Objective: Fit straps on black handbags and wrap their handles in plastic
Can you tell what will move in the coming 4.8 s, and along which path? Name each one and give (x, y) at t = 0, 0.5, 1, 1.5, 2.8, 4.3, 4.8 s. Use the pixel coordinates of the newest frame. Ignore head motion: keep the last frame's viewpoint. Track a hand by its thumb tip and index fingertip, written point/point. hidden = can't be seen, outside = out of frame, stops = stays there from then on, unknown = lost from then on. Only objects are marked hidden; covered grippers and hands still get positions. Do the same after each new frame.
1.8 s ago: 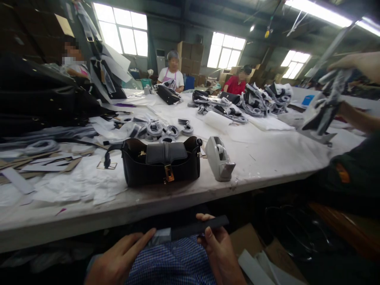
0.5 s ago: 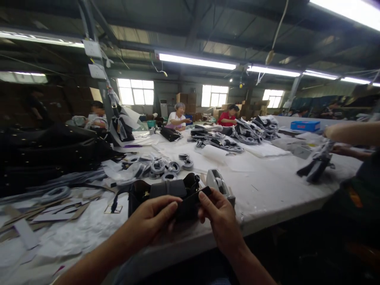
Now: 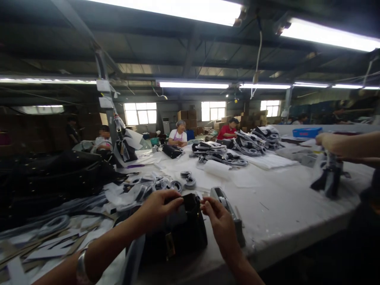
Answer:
black handbag with gold clasp: (170, 233) (177, 230) (170, 242) (170, 246) (172, 253) stops
black strap in translucent plastic sleeve: (136, 252) (149, 225) (142, 232) (147, 239) (139, 266) (140, 273) (143, 271)
left hand: (185, 200)/(182, 209) (197, 197)/(185, 202) (189, 208)/(180, 208) (191, 213)/(186, 216) (195, 237)/(196, 224) (191, 233)/(191, 223) (190, 232)/(190, 222)
right hand: (204, 203)/(202, 200) (197, 206)/(194, 200) (188, 217)/(190, 211) (187, 220)/(190, 213) (196, 232)/(196, 226) (200, 232)/(199, 237) (198, 231)/(196, 236)

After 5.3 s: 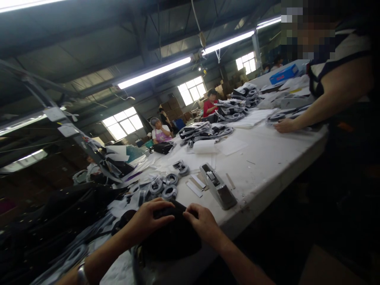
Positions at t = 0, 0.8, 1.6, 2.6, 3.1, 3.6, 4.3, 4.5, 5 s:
black handbag with gold clasp: (166, 237) (165, 238) (165, 239) (165, 242) (162, 248) (162, 247) (155, 255) (147, 257) (132, 258)
black strap in translucent plastic sleeve: (137, 268) (137, 276) (140, 278) (139, 282) outside outside outside outside (104, 243)
left hand: (174, 217)/(176, 208) (169, 216)/(168, 213) (171, 217)/(170, 212) (173, 219)/(175, 212) (172, 224)/(173, 217) (174, 222)/(175, 216) (138, 244)/(144, 228) (130, 236)/(139, 220) (107, 245)/(118, 252)
right hand: (185, 213)/(185, 218) (176, 216)/(176, 213) (176, 217)/(178, 217) (179, 218)/(184, 224) (177, 220)/(182, 228) (177, 221)/(182, 227) (149, 235)/(138, 218) (133, 244)/(130, 218) (141, 182)/(150, 189)

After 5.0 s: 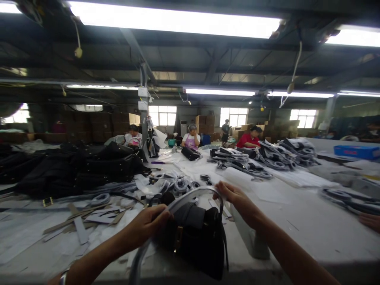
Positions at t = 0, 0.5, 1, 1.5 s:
black handbag with gold clasp: (191, 237) (182, 241) (181, 241) (172, 248)
black strap in translucent plastic sleeve: (170, 208) (196, 170) (194, 177) (203, 145)
left hand: (174, 213)/(172, 223) (171, 203)/(173, 196) (128, 154)/(132, 153) (113, 93)/(125, 99)
right hand: (217, 180)/(214, 189) (215, 167)/(226, 179) (235, 190)/(249, 204) (200, 98)/(175, 113)

